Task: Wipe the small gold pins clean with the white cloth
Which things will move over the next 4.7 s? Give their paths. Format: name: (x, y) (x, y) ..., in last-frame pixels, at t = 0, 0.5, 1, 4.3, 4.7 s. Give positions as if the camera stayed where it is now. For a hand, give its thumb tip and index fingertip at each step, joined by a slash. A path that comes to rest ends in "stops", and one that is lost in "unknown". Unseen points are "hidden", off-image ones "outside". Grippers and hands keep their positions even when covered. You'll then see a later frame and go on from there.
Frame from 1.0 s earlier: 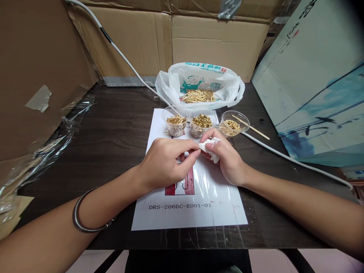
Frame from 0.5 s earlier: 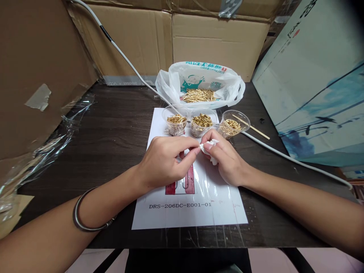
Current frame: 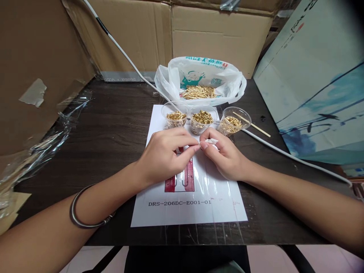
small gold pin: (200, 145) (198, 147) (198, 148) (193, 156) (193, 156)
left hand: (197, 147)/(199, 150) (196, 150)/(197, 151) (196, 150)/(197, 154) (191, 157)/(192, 160) (189, 157)/(192, 159)

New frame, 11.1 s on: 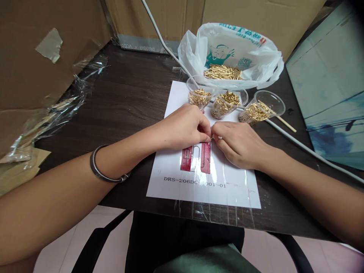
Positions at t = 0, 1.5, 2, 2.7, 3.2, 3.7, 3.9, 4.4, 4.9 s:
white cloth: (219, 137) (243, 127) (245, 123) (239, 128) (237, 131) (236, 131) (237, 132) (235, 132) (232, 133)
small gold pin: (212, 138) (228, 122) (227, 119) (228, 120) (227, 123) (227, 118) (227, 118) (224, 123) (222, 126)
left hand: (208, 137)/(210, 141) (226, 122)/(224, 125) (225, 121)/(224, 117) (227, 122)/(225, 133) (224, 125)/(221, 135) (219, 123)/(220, 130) (217, 125)/(217, 131) (209, 127)/(213, 132) (209, 128)/(209, 134)
right hand: (217, 138)/(221, 143) (240, 116)/(232, 128) (244, 113)/(232, 121) (235, 119)/(228, 132) (232, 121)/(228, 136) (231, 118)/(228, 136) (231, 119)/(231, 135) (228, 122)/(229, 138) (226, 124)/(224, 136)

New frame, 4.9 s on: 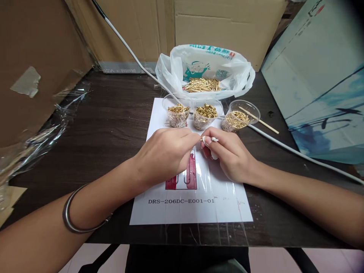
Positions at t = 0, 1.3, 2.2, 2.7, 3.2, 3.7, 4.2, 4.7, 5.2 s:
white cloth: (212, 146) (211, 145) (209, 146) (225, 139) (226, 137) (256, 101) (250, 102) (239, 122) (225, 147)
small gold pin: (202, 140) (200, 139) (200, 139) (201, 131) (202, 134) hidden hidden hidden hidden
left hand: (190, 145)/(191, 150) (196, 142)/(197, 146) (193, 142)/(193, 150) (196, 135)/(200, 138) (197, 139)/(207, 132) (201, 142)/(203, 141) (198, 147)/(198, 149) stops
right hand: (205, 138)/(206, 150) (203, 137)/(205, 149) (202, 139)/(203, 151) (210, 136)/(205, 130) (206, 136)/(207, 133) (242, 106)/(238, 108) (240, 112)/(239, 112) (206, 148)/(197, 148) (209, 146)/(205, 125)

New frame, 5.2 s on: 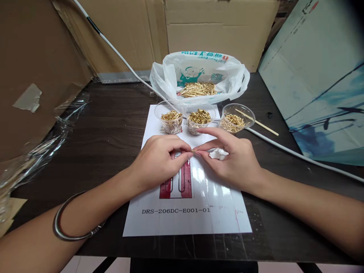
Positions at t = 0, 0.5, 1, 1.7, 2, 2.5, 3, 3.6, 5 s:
white cloth: (218, 154) (221, 150) (222, 148) (218, 152) (217, 153) (215, 153) (216, 153) (216, 154) (202, 151)
left hand: (191, 154)/(193, 154) (193, 147)/(193, 149) (193, 146)/(193, 148) (193, 155)/(194, 156) stops
right hand: (202, 153)/(197, 132) (201, 150)/(197, 144) (202, 147)/(198, 146) (199, 153)/(196, 152) stops

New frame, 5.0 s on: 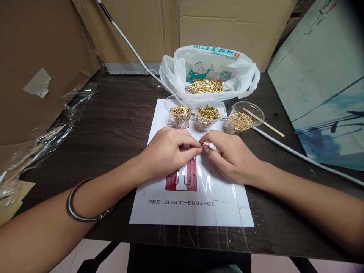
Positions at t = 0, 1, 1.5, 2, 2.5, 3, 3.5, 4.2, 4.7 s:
white cloth: (210, 146) (218, 146) (220, 142) (219, 141) (209, 143) (207, 146) (209, 148) (207, 147) (205, 147)
right hand: (209, 149)/(202, 148) (208, 153)/(201, 136) (216, 145)/(203, 128) (214, 146)/(206, 141) (209, 147)/(219, 150) (213, 143)/(207, 151) (212, 145)/(211, 157) (210, 146)/(206, 152) (207, 147)/(210, 155)

